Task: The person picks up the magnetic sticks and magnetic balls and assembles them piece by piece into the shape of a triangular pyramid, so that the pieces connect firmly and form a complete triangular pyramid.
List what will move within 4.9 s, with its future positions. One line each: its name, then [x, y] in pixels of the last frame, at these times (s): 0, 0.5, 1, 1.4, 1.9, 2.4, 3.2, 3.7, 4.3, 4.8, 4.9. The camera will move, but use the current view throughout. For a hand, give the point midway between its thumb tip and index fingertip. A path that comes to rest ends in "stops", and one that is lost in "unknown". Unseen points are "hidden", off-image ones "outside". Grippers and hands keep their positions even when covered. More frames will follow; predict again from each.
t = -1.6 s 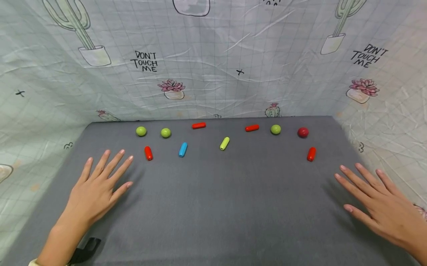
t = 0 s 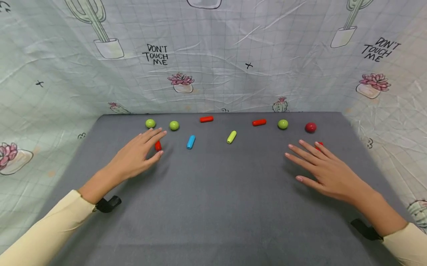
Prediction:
green magnetic ball: [174, 126] [174, 126] [174, 126] [175, 125] [178, 125] [181, 124] [181, 124] [181, 124] [182, 122] [188, 126] [190, 128]
yellow-green magnetic stick: [232, 137] [232, 137] [232, 137] [232, 137] [232, 137] [232, 137] [232, 137] [231, 137] [235, 134] [240, 134] [241, 134]
left hand: [163, 144] [171, 128] [175, 125] [173, 125] [177, 126] [181, 124] [181, 125] [180, 125] [182, 122] [189, 127] [191, 129]
right hand: [292, 168] [277, 163] [264, 154] [254, 144] [242, 139] [234, 136] [231, 137] [231, 137] [235, 135] [240, 136] [242, 137]

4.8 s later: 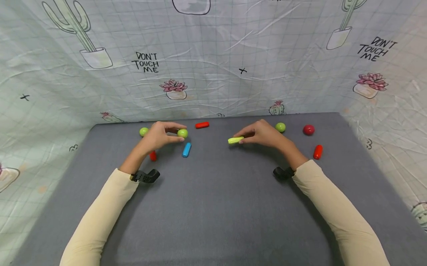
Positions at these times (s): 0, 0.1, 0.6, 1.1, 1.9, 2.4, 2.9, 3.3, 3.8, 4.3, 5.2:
green magnetic ball: [182, 134] [184, 136] [197, 145] [210, 153] [224, 159] [227, 160] [228, 161] [228, 162] stops
yellow-green magnetic stick: [236, 140] [237, 140] [242, 147] [247, 155] [245, 159] [244, 159] [242, 161] [242, 162] [243, 163] stops
left hand: [183, 134] [185, 136] [197, 147] [210, 155] [226, 162] [230, 162] [231, 163] [230, 164] stops
right hand: [236, 142] [238, 142] [244, 149] [248, 156] [246, 161] [245, 161] [243, 162] [243, 163] [242, 165] stops

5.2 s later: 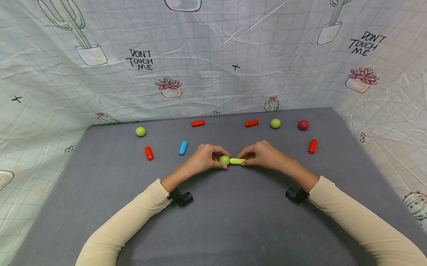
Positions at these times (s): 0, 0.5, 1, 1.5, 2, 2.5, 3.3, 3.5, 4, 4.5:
blue magnetic stick: [183, 148] [183, 148] [183, 148] [184, 148] [184, 148] [199, 145] [218, 152] [220, 153] [223, 153] [224, 149]
left hand: [227, 162] [212, 151] [192, 142] [187, 141] [187, 141] [196, 141] [214, 148] [217, 149] [221, 149] [225, 162]

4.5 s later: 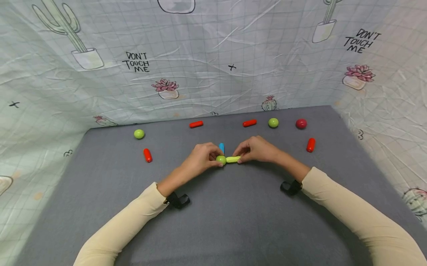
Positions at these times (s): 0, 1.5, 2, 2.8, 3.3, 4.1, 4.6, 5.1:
green magnetic ball: [221, 160] [215, 152] stops
left hand: [223, 163] [217, 152] stops
right hand: [235, 160] [246, 150] [269, 137] [287, 133] [297, 128] [306, 123] [304, 124] [300, 124]

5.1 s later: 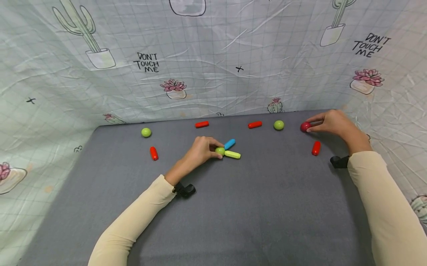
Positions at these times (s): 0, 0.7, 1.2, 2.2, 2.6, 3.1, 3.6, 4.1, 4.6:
red magnetic ball: [306, 127] [303, 129] [299, 129] [298, 129] [297, 129] [296, 132] [286, 138] [276, 142] [269, 146]
right hand: [306, 127] [302, 129] [299, 128] [297, 131] [297, 130] [295, 133] [286, 140] [276, 144] [269, 148]

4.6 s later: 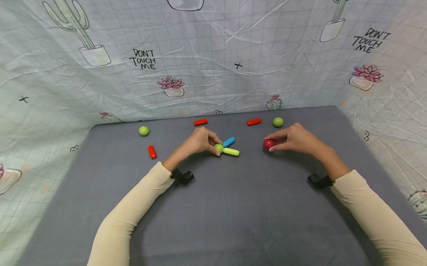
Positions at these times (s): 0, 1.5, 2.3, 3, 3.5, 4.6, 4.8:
red magnetic ball: [269, 144] [252, 152] [248, 152] [247, 154] stops
left hand: [220, 150] [220, 150] [220, 151] [221, 152] [221, 153] [222, 157] [222, 159]
right hand: [268, 146] [251, 154] [247, 153] stops

